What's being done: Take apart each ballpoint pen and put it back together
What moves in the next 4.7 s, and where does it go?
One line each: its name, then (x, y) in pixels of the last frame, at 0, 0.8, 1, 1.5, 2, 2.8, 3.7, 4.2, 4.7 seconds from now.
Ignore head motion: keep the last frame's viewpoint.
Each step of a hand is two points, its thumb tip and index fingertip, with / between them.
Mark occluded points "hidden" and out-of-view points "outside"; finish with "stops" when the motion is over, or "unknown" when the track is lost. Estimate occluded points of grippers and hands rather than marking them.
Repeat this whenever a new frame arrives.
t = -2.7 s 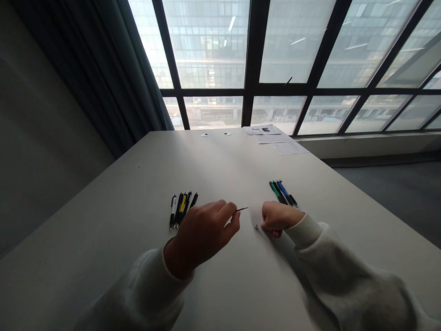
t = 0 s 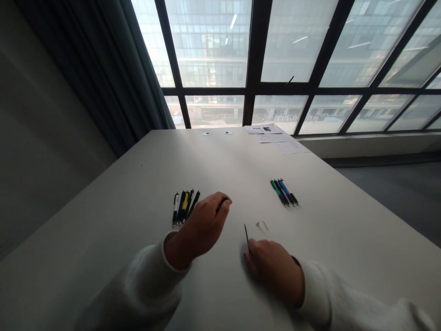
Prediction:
green ballpoint pen (barrel): (223, 203) (232, 240) (229, 241) (230, 247) (234, 243) stops
left hand: (230, 200)/(233, 209) (237, 221)/(232, 221) (236, 223)/(231, 217) (234, 223)/(232, 227) (232, 227)/(223, 236) (225, 253)/(211, 263) (225, 253)/(211, 262) (224, 253)/(210, 262) (230, 233)/(219, 245)
right hand: (248, 253)/(253, 256) (254, 250)/(256, 256) (253, 255)/(256, 259) (252, 254)/(257, 259) (257, 260)/(262, 267) (262, 275)/(269, 282) (261, 278)/(271, 286) (262, 279)/(271, 285) (249, 252)/(260, 259)

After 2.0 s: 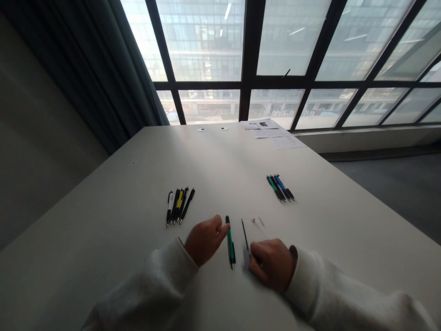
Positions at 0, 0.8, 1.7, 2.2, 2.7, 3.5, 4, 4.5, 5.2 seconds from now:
green ballpoint pen (barrel): (230, 242) (230, 241) (230, 241) (230, 241) (230, 241) (217, 218) (222, 217) (229, 220) (229, 219)
thin ink refill: (245, 236) (245, 236) (245, 236) (245, 236) (245, 236) (232, 234) (266, 180) (252, 193) (233, 214)
left hand: (227, 225)/(219, 235) (221, 252)/(207, 263) (221, 252)/(206, 262) (220, 252)/(206, 262) (226, 232)/(214, 244) (216, 213)/(219, 214) (216, 226)/(227, 216) (223, 230)/(231, 225) (225, 228)/(233, 223)
right hand: (254, 259)/(259, 265) (259, 274)/(266, 281) (258, 276)/(268, 284) (259, 277)/(268, 283) (245, 250)/(257, 257) (242, 245)/(241, 241) (255, 189)/(258, 188) (240, 212)/(243, 211) (235, 225)/(234, 219)

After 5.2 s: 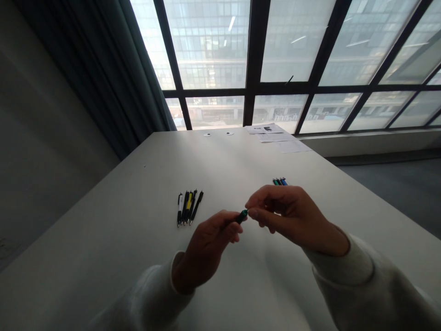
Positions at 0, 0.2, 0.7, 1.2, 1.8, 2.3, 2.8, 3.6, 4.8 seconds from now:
green ballpoint pen (barrel): (240, 218) (238, 220) (235, 227) (237, 228) (238, 229) (239, 229) (238, 230) (239, 232) (243, 227)
small pen spring: (269, 223) (269, 223) hidden hidden (247, 209) (245, 212) hidden hidden hidden
silver pen tip cone: (261, 223) (261, 223) (261, 223) (261, 223) (261, 223) hidden hidden hidden (253, 212)
left hand: (238, 225)/(245, 221) (236, 224)/(245, 221) (234, 222)/(243, 219) (236, 226)/(244, 222) (240, 226)/(247, 225) (241, 227)/(248, 227) (241, 227)/(247, 227) (240, 226)/(248, 224) (244, 229)/(250, 228)
right hand: (250, 220)/(248, 216) (255, 209)/(250, 199) (271, 226)/(273, 227) (261, 209)/(262, 211) (253, 210)/(254, 206) (250, 218)/(250, 215) (251, 226)/(243, 211) (256, 222)/(253, 220) (259, 218)/(250, 212)

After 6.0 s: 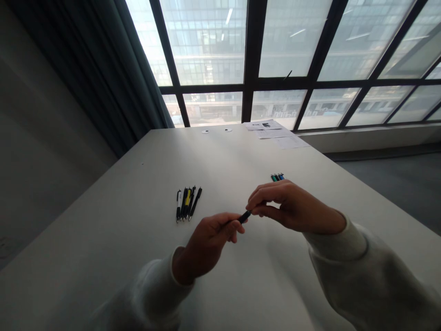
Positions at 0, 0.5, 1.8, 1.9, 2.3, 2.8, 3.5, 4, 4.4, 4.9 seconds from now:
green ballpoint pen (barrel): (240, 220) (236, 217) (227, 212) (228, 211) (215, 199) (227, 193) (223, 198) (223, 201) (220, 188) (230, 197)
left hand: (240, 223)/(247, 226) (235, 221)/(240, 223) (225, 215)/(228, 211) (225, 215)/(228, 211) (225, 208)/(223, 189) (232, 204)/(224, 159) (230, 206)/(216, 158) (230, 207)/(219, 166) (226, 193)/(212, 155) (236, 195)/(223, 179)
right hand: (254, 213)/(251, 214) (246, 200)/(251, 213) (231, 208)/(249, 222) (231, 207)/(249, 224) (231, 219)/(229, 217) (229, 220)/(224, 220) (228, 221)/(223, 219) (227, 224)/(222, 222) (223, 219)/(225, 207) (236, 222)/(240, 226)

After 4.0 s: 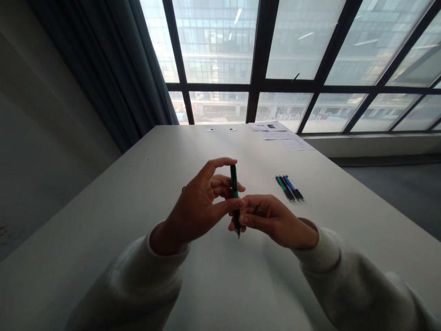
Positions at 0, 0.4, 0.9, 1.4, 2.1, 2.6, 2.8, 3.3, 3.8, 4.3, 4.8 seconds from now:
green ballpoint pen (barrel): (236, 198) (232, 184) (238, 194) (245, 193) (279, 184) (282, 184) (282, 184) (282, 183) (279, 185) stops
left hand: (244, 203)/(234, 163) (240, 189)/(226, 151) (244, 193)/(231, 177) (243, 199)/(229, 186) (249, 207)/(243, 201) (249, 209)/(244, 203) (248, 209)/(244, 204) (248, 210)/(244, 204) (247, 210)/(244, 205) (216, 210)/(216, 208) (200, 211)/(201, 210)
right hand: (241, 219)/(234, 217) (236, 215)/(237, 203) (243, 220)/(246, 224) (253, 208)/(254, 210) (283, 194)/(282, 199) (285, 194)/(284, 199) (286, 194)/(284, 199) (286, 195)/(286, 200) (283, 195)/(286, 199) (278, 196)/(282, 201) (274, 199)/(278, 206)

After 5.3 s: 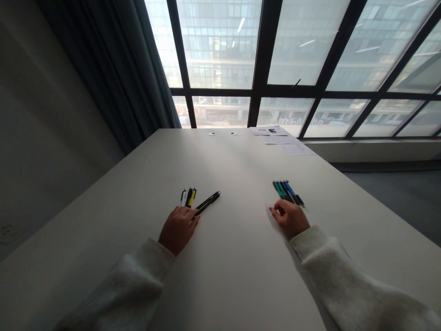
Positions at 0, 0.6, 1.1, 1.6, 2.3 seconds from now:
black ballpoint pen: (206, 205) (198, 201) (227, 202) (242, 154) (240, 154)
black ballpoint pen: (204, 203) (196, 197) (193, 192) stops
left hand: (198, 215)/(199, 211) (194, 213)/(193, 214) (209, 209)/(206, 206) (201, 163)/(192, 159) (191, 159)/(185, 159)
right hand: (272, 208)/(276, 214) (270, 209)/(275, 214) (259, 204)/(258, 196) (289, 166)/(292, 152) (289, 173)/(301, 164)

